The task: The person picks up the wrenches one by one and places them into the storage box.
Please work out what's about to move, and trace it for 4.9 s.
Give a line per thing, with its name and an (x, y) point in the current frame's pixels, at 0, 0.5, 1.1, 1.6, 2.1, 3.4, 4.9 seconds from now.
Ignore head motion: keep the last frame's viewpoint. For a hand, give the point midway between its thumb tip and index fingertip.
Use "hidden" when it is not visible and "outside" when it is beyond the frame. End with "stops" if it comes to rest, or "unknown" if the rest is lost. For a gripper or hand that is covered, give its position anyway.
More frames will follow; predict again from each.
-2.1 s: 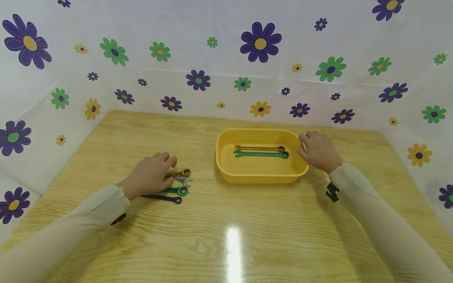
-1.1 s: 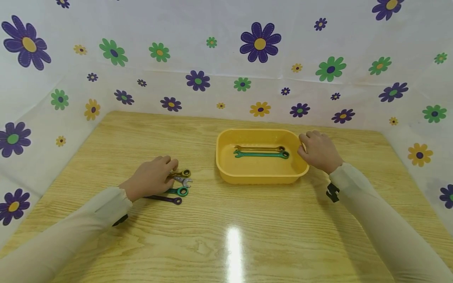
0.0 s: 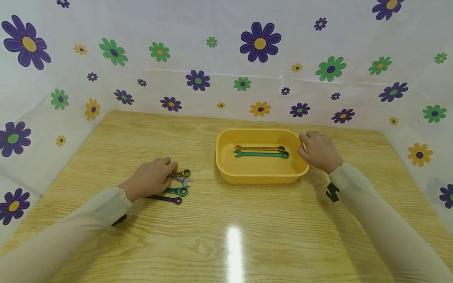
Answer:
gold ratcheting wrench: (168, 175) (169, 174) (169, 174) (168, 173) (167, 173) (166, 174) (173, 161)
left hand: (169, 173) (170, 173) (170, 174) (170, 173) (169, 173) (168, 173) (175, 161)

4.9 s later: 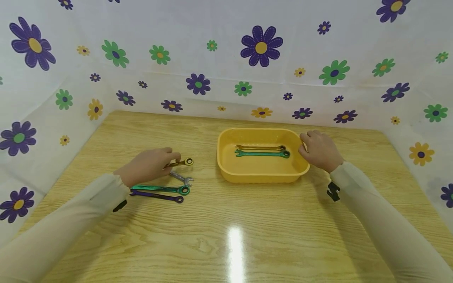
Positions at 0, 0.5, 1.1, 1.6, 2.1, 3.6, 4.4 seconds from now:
gold ratcheting wrench: (170, 164) (175, 157) (182, 151) (195, 146) (212, 142) (252, 143) (263, 150)
left hand: (172, 165) (176, 158) (182, 152) (194, 148) (211, 143) (248, 144) (256, 150)

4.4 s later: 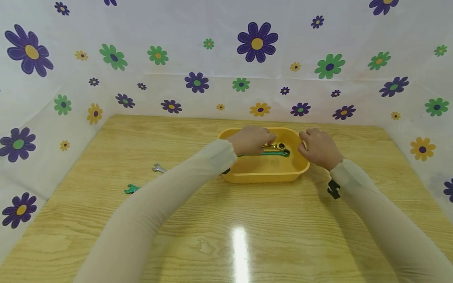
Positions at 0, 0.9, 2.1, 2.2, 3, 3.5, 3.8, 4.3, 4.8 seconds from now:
gold ratcheting wrench: (263, 147) (265, 140) (272, 155) (272, 156) (270, 158) stops
left hand: (256, 147) (259, 141) (264, 154) stops

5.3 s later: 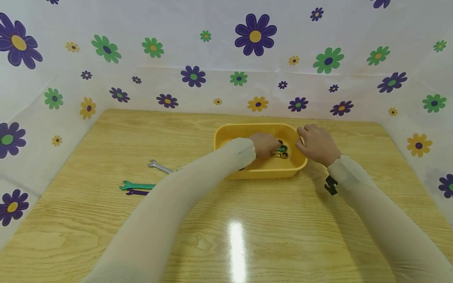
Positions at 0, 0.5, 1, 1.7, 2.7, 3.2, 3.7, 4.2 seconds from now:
left hand: (261, 153) (260, 150) (263, 148) (235, 148) (179, 159) (171, 166) (168, 171) (168, 172)

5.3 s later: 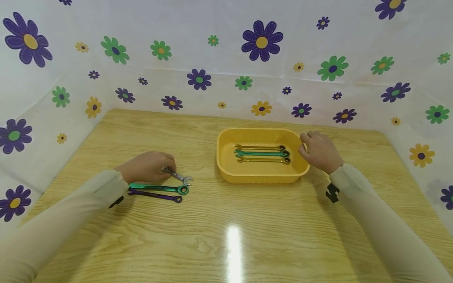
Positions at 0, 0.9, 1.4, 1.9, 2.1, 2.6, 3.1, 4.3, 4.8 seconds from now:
silver open-end wrench: (172, 173) (174, 173) (175, 172) (176, 173) (176, 173) (175, 172) (175, 171) (178, 158) (191, 149)
left hand: (169, 174) (170, 173) (170, 172) (170, 173) (170, 172) (169, 174) (168, 173) (170, 160) (182, 152)

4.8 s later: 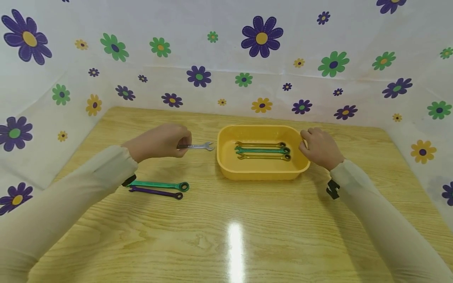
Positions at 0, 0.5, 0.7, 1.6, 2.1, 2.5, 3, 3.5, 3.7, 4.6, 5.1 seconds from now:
silver open-end wrench: (190, 146) (211, 140) (216, 137) (251, 136) (264, 141) (273, 146) (278, 147) (281, 149) (281, 151) (278, 157) (274, 159)
left hand: (182, 149) (201, 142) (207, 140) (237, 137) (248, 141) (256, 145) (262, 148) (264, 148) (265, 150) (264, 157) (262, 158)

